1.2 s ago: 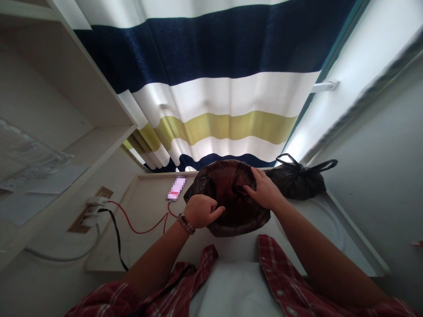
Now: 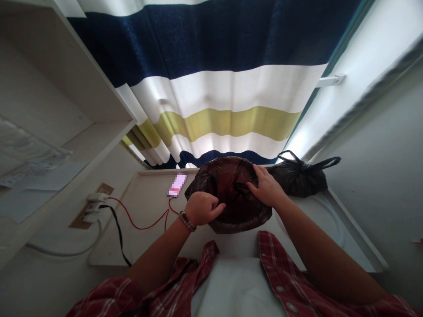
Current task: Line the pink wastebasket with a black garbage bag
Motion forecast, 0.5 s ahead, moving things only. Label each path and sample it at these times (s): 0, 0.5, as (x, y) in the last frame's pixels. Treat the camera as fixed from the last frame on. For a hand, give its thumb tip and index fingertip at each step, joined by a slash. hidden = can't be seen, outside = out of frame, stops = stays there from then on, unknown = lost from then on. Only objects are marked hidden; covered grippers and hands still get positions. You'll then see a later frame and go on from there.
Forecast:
left hand: (225, 205)/(212, 212) (223, 238)/(215, 220)

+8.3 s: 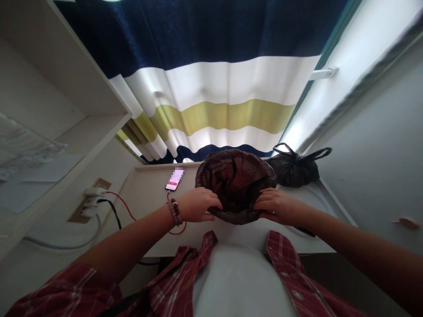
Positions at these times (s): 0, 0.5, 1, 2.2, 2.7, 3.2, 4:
left hand: (218, 220)/(224, 210) (236, 225)/(233, 217) (217, 218)/(223, 214) (221, 226)/(227, 219) (239, 234)/(235, 224) (233, 237)/(231, 228) (264, 240)/(263, 223)
right hand: (261, 216)/(255, 213) (256, 219)/(251, 214) (273, 205)/(266, 202) (274, 216)/(268, 210) (252, 212)/(259, 209) unknown

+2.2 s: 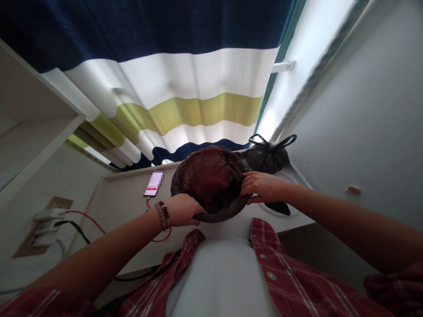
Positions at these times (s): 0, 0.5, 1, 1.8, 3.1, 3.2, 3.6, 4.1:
pink mesh wastebasket: (211, 182) (209, 184) (215, 188) (214, 187) (208, 174) (209, 175) stops
open black garbage bag: (211, 185) (210, 187) (215, 191) (213, 189) (207, 176) (209, 177) stops
left hand: (200, 225)/(206, 217) (218, 230)/(214, 221) (211, 235)/(210, 225) (240, 231)/(240, 215) (224, 212)/(223, 197) (228, 213)/(223, 202) (223, 218)/(218, 212) (203, 218)/(204, 207)
right hand: (248, 206)/(243, 201) (229, 206)/(236, 201) unknown

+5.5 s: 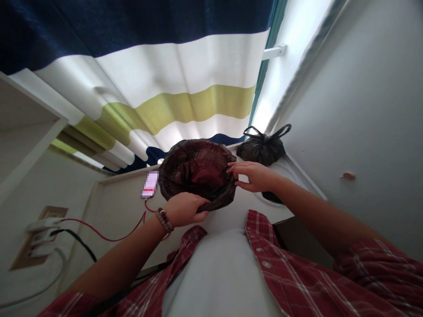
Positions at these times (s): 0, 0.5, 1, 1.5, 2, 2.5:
pink mesh wastebasket: (200, 173) (196, 174) (193, 179) (195, 178) stops
left hand: (207, 213)/(209, 205) (204, 215)/(207, 205) (199, 222)/(200, 209) (198, 222)/(200, 212) stops
right hand: (239, 184)/(236, 183) (236, 183)/(227, 182) (228, 194)/(219, 183) (221, 193)/(217, 192) (229, 200)/(223, 196) (230, 200)/(226, 197)

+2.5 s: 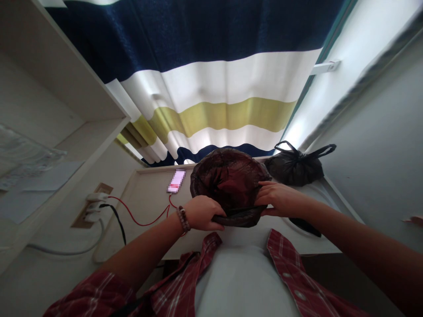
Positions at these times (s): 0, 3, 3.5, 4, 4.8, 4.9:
right hand: (262, 215)/(256, 210) (264, 209)/(263, 206) (267, 206)/(266, 203) (259, 220)/(250, 197) (239, 228)/(247, 217) (238, 228)/(247, 216)

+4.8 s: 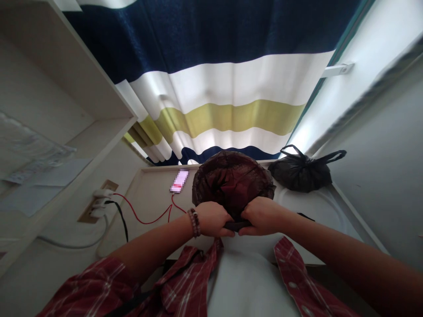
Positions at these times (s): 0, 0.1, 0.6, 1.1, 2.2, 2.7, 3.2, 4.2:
pink mesh wastebasket: (233, 189) (233, 189) (235, 185) (234, 185) (235, 186) stops
open black garbage bag: (233, 191) (233, 191) (235, 187) (234, 187) (235, 187) stops
left hand: (234, 236)/(230, 226) (236, 236)/(231, 225) (227, 195)/(229, 196) (225, 228)/(226, 218) (237, 235)/(238, 216) (245, 225)/(239, 219) (252, 229)/(246, 214) (256, 224)/(242, 222)
right hand: (240, 234)/(250, 222) (240, 234)/(250, 222) (251, 222)/(253, 213) (240, 227)/(243, 219) (255, 208)/(261, 213) (262, 208)/(261, 211) (255, 212)/(258, 216) (252, 214)/(256, 217)

